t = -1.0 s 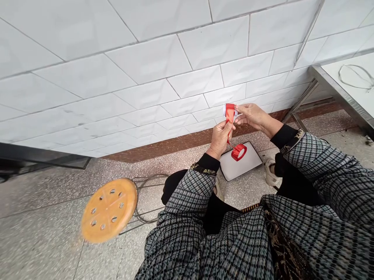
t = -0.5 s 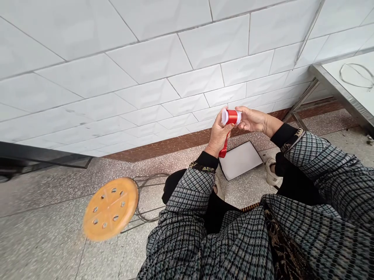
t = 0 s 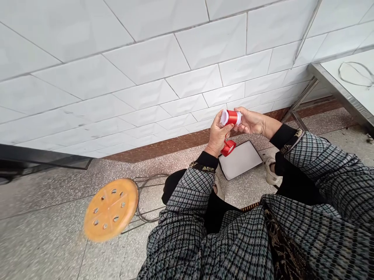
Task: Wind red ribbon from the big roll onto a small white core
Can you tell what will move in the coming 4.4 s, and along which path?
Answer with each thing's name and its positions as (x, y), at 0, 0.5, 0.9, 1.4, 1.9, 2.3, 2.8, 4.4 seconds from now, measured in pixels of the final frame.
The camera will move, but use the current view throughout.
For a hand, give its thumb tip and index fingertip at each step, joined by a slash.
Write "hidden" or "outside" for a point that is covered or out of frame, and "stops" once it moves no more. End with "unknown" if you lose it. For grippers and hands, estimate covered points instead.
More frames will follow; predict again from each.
small white core: (231, 117) (230, 119) (222, 112) (222, 108) (223, 108) (224, 112) (221, 116) (216, 131)
big red ribbon roll: (228, 147) (237, 150) (224, 151) (227, 137) (230, 141) (216, 140) (219, 133) (230, 153)
left hand: (235, 123)/(225, 109) (234, 122)/(228, 118) (223, 112)/(223, 123) (223, 115)/(224, 123) (226, 114)/(226, 122) (228, 115)/(217, 105) (226, 119)/(216, 110) (209, 129)/(219, 136)
right hand: (232, 110)/(230, 123) (230, 110)/(228, 125) (227, 121)/(226, 109) (225, 104)/(227, 110) (226, 102)/(225, 108) (226, 105)/(223, 115) (224, 107)/(222, 122) (230, 148)/(228, 148)

